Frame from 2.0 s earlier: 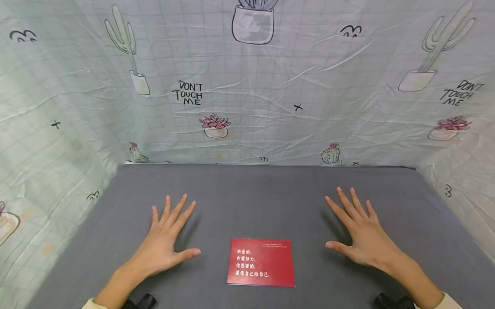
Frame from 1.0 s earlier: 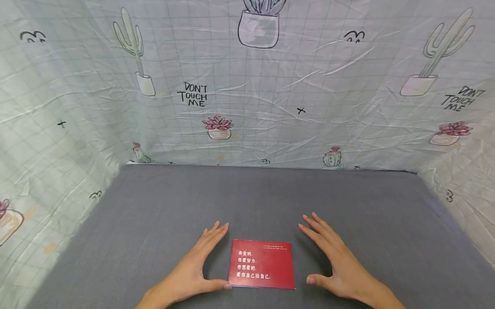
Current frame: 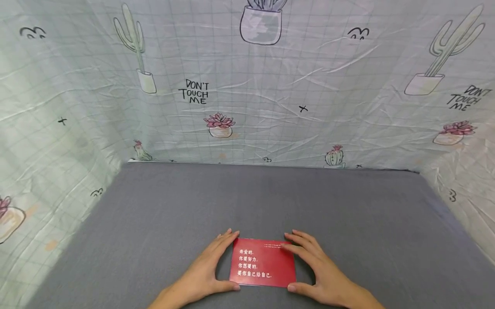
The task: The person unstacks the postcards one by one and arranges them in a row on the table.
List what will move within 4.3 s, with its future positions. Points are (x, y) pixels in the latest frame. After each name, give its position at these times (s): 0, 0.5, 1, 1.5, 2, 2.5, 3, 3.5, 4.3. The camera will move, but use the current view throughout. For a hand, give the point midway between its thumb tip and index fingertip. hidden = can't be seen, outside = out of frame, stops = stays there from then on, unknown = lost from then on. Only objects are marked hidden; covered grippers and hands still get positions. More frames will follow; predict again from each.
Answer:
red postcard with white text: (263, 262) (262, 263) (262, 261) (262, 259) (259, 248) (249, 237) (238, 221) (225, 206) (210, 194)
left hand: (239, 260) (239, 259) (239, 258) (240, 259) (233, 250) (222, 239) (212, 225) (203, 208) (192, 197)
right hand: (284, 266) (281, 270) (280, 269) (281, 268) (278, 258) (271, 248) (259, 231) (245, 216) (229, 200)

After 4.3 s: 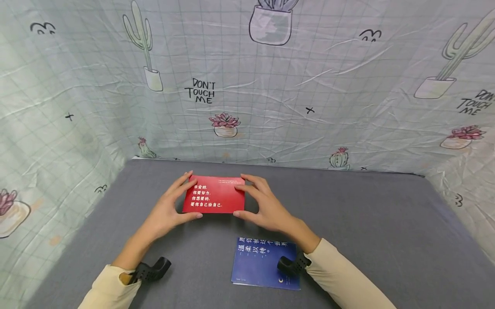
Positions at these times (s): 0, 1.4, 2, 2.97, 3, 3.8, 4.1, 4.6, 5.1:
red postcard with white text: (215, 194) (197, 189) (195, 193) stops
left hand: (197, 197) (180, 190) (179, 193) (178, 194) (178, 194) (180, 192) (190, 199) (210, 217) (224, 237)

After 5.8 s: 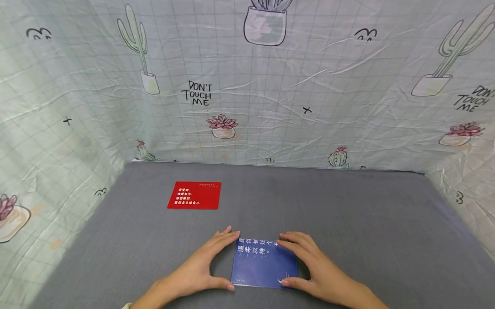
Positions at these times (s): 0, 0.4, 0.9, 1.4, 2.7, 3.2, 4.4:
blue postcard with a crescent moon: (265, 263) (265, 263) (265, 263) (267, 262) (268, 261) (267, 257) (261, 231)
left hand: (235, 262) (240, 265) (241, 264) (242, 265) (242, 262) (240, 258) (234, 237)
right hand: (277, 263) (281, 268) (282, 271) (282, 269) (284, 268) (288, 267) (281, 241)

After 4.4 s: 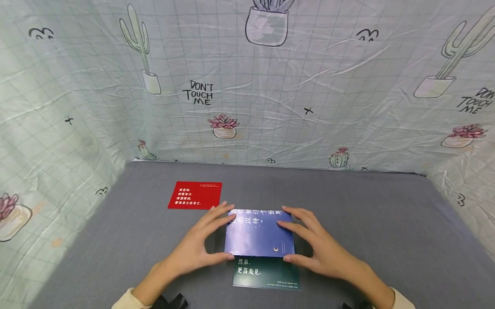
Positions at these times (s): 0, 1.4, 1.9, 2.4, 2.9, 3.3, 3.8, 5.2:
blue postcard with a crescent moon: (260, 232) (254, 213) (252, 205) (250, 199) (249, 195) (248, 197) stops
left hand: (233, 237) (231, 219) (230, 210) (229, 204) (230, 200) unknown
right hand: (280, 242) (274, 221) (271, 211) (266, 205) (265, 201) (263, 201) unknown

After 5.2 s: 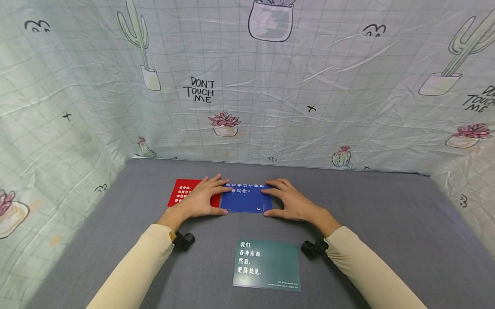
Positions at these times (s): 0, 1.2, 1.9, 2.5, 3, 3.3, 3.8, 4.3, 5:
left hand: (227, 201) (227, 198) (230, 213) (237, 244) (239, 259) (241, 263) stops
right hand: (262, 203) (265, 200) (277, 214) (285, 239) (287, 259) (285, 265) (284, 271) stops

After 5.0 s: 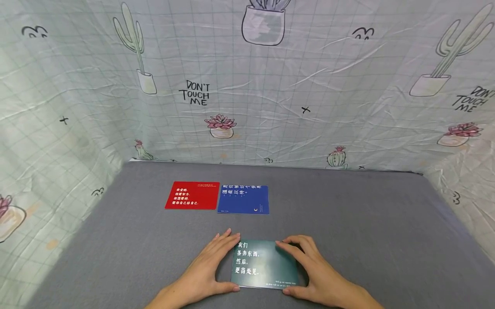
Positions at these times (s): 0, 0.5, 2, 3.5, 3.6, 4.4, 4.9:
green postcard with four lines of text: (265, 264) (265, 262) (279, 230) (296, 198) stops
left hand: (239, 264) (240, 263) (253, 232) (273, 201) stops
right hand: (278, 268) (279, 265) (302, 239) (315, 205) stops

